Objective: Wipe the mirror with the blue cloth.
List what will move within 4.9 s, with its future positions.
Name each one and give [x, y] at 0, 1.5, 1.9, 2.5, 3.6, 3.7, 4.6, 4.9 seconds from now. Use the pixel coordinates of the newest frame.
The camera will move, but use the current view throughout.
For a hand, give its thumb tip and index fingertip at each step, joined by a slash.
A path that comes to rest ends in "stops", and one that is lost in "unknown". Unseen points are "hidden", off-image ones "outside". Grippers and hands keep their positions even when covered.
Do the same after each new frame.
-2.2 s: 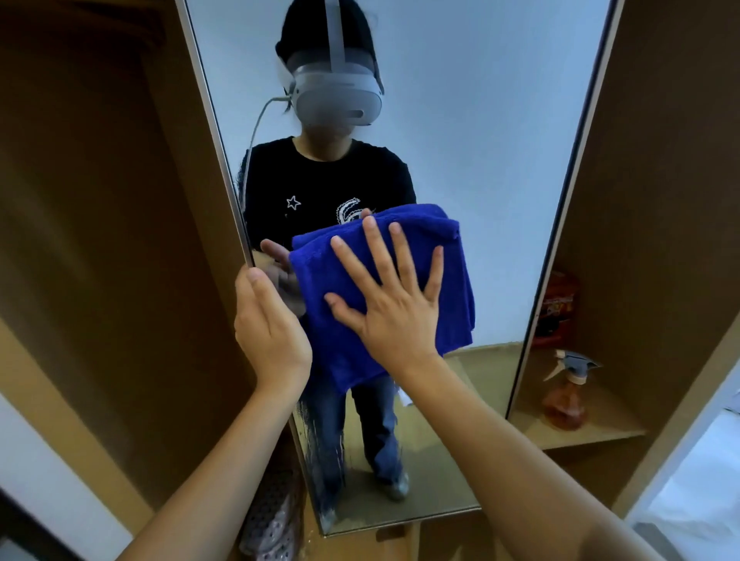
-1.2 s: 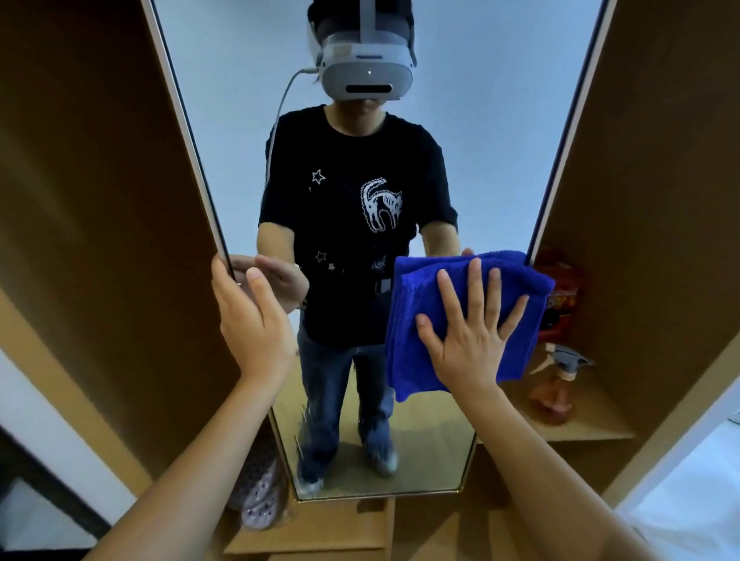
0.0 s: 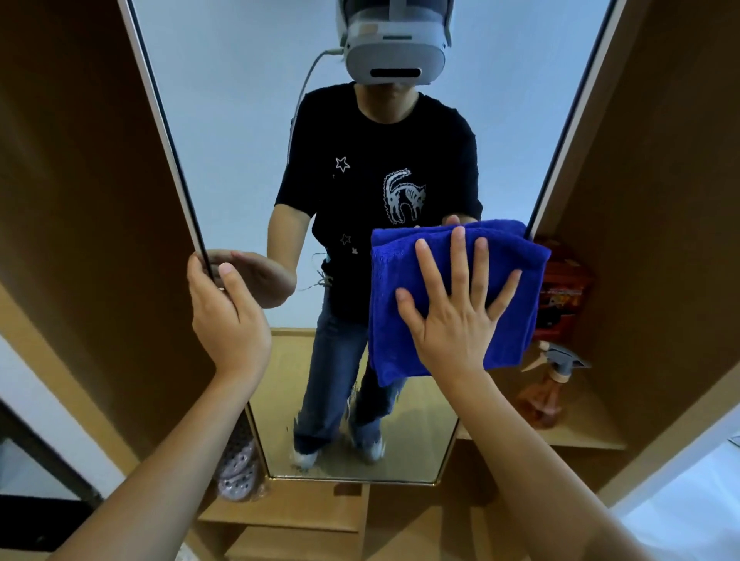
blue cloth: [454, 298] [410, 361] [387, 376] [395, 382] [305, 365] [303, 374] [311, 421] [316, 424]
left hand: [221, 265]/[202, 251] [218, 311]/[213, 284] [224, 318]/[210, 289] [240, 351]/[216, 321] [215, 356]/[237, 327] [205, 361]/[239, 334] [218, 369]/[243, 344] [223, 374]/[249, 395]
right hand: [402, 285]/[427, 236] [370, 335]/[396, 296] [345, 351]/[366, 313] [351, 359]/[369, 319] [245, 350]/[238, 320] [246, 358]/[233, 331] [266, 401]/[260, 378] [271, 405]/[266, 381]

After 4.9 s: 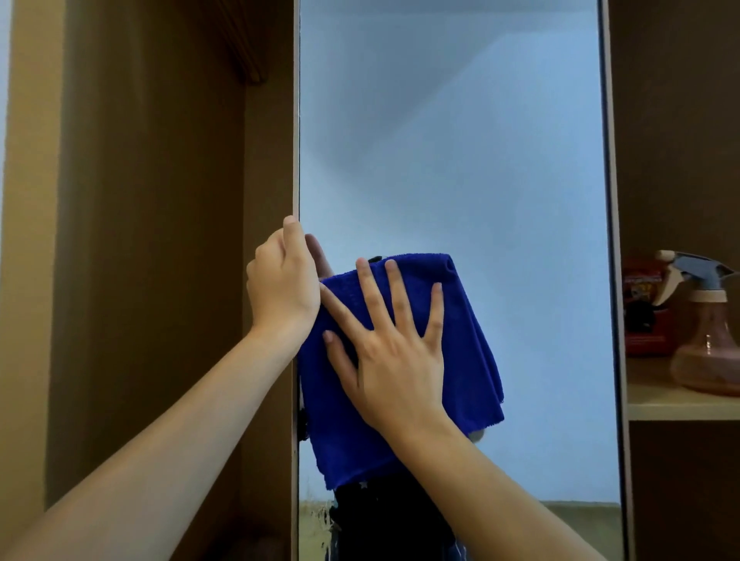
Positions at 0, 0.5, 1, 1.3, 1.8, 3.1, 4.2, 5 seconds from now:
blue cloth: [399, 365] [479, 340] [564, 347] [574, 437] [573, 383] [459, 505] [426, 545] [587, 557]
left hand: [289, 215]/[317, 257] [316, 271]/[288, 243] [319, 285]/[289, 266] [321, 326]/[289, 302] [318, 349]/[298, 338] [310, 350]/[295, 332] [302, 347]/[303, 334] [310, 347]/[293, 333]
right hand: [332, 328]/[330, 280] [420, 300]/[423, 251] [510, 305]/[515, 252] [520, 394]/[529, 339] [518, 346]/[524, 293] [399, 459]/[411, 404] [359, 530]/[356, 466] [514, 523]/[513, 459]

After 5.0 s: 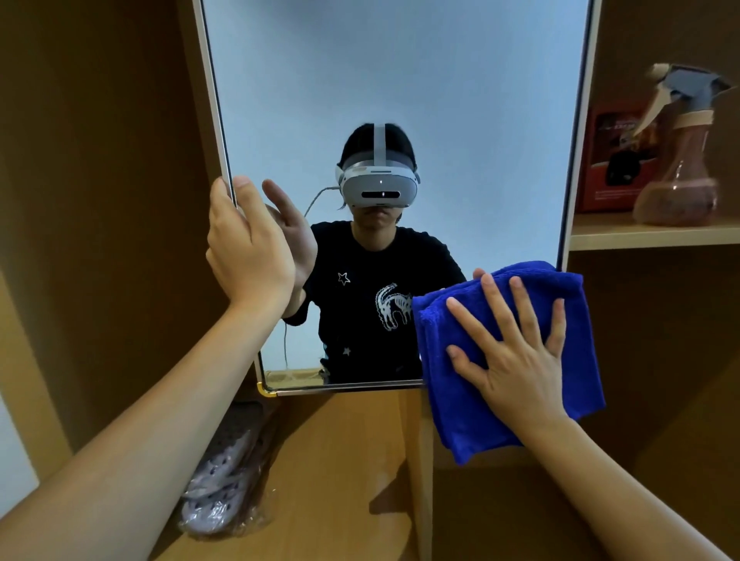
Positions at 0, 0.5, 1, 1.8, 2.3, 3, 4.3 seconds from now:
blue cloth: [509, 359] [389, 366] [344, 368] [491, 320] [490, 346] [489, 288] [462, 222]
left hand: [235, 176]/[228, 174] [232, 174]/[222, 170] [231, 170]/[221, 164] [249, 186]/[217, 172] [254, 186]/[214, 169] [260, 196]/[213, 177] [474, 144]/[460, 149]
right hand: [450, 339]/[456, 289] [329, 352]/[329, 301] [279, 359]/[271, 310] [431, 296]/[437, 241] [431, 325]/[439, 273] [426, 262]/[434, 205] [487, 188]/[476, 148]

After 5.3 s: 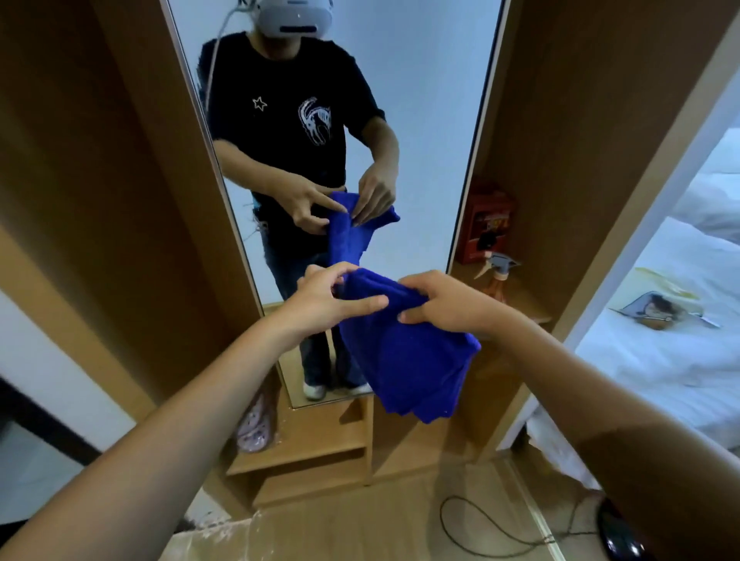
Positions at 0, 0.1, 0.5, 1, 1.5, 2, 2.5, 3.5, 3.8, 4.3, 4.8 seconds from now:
blue cloth: [407, 345] [409, 324] [376, 203] outside outside outside outside outside outside outside outside
left hand: [394, 298]/[372, 282] [378, 273]/[363, 258] [367, 102]/[356, 110] outside outside outside outside outside outside outside outside
right hand: [399, 314]/[392, 307] [403, 290]/[388, 282] [426, 179]/[419, 170] outside outside outside outside outside outside outside outside

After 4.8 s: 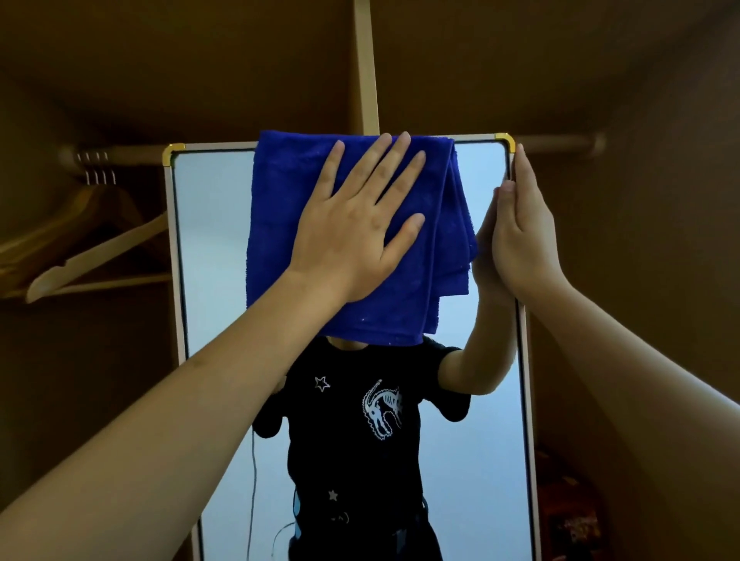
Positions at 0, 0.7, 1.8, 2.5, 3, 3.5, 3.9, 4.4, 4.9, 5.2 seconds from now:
blue cloth: [356, 236] [370, 239] [273, 294] [349, 372] [428, 408] [418, 437] [398, 447] [388, 454] [386, 545] [324, 490]
left hand: [417, 210]/[412, 147] [429, 215]/[422, 153] [328, 266]/[311, 205] [405, 348]/[395, 288] [484, 399]/[486, 338] [475, 437]/[484, 373] [449, 424]/[442, 362] [443, 438]/[443, 376] [432, 528]/[433, 465] [371, 458]/[358, 397]
right hand: [505, 181]/[516, 145] [510, 214]/[510, 180] [515, 213]/[511, 181] [513, 219]/[511, 188] [510, 220]/[510, 190] [511, 221]/[511, 190] [515, 223]/[516, 194] [522, 316]/[522, 280] [521, 337]/[518, 303] [525, 354]/[519, 318]

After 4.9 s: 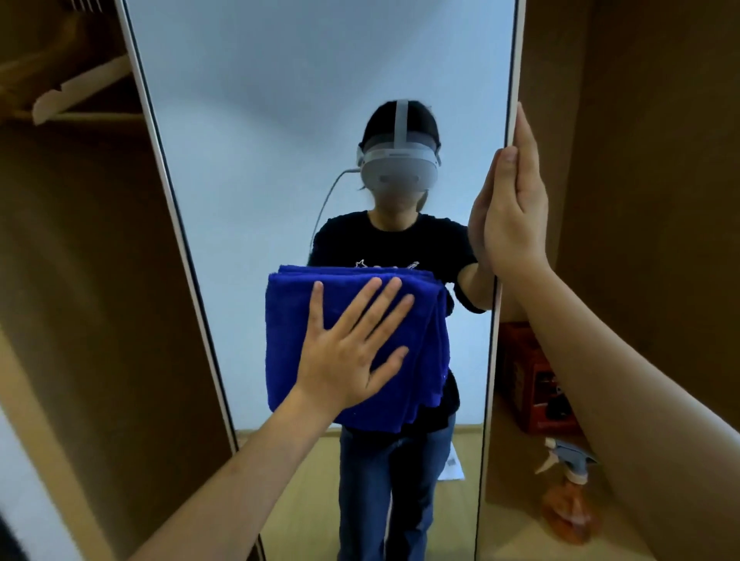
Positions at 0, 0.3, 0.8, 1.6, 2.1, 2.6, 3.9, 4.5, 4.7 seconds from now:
blue cloth: [356, 345] [298, 292] [289, 362] [308, 332] [371, 389] [413, 390] [389, 486] [347, 496] [341, 484]
left hand: [400, 340]/[404, 288] [343, 274]/[331, 218] [326, 349]/[314, 301] [362, 322]/[362, 272] [421, 391]/[431, 347] [464, 396]/[481, 353] [431, 488]/[447, 456] [380, 473]/[379, 440] [375, 466]/[376, 429]
right hand: [506, 157]/[515, 122] [508, 176]/[513, 141] [511, 183]/[522, 145] [435, 222]/[450, 175] [429, 226]/[448, 177] [428, 224]/[449, 175] [431, 388]/[448, 350] [432, 416]/[449, 376] [429, 448]/[446, 406]

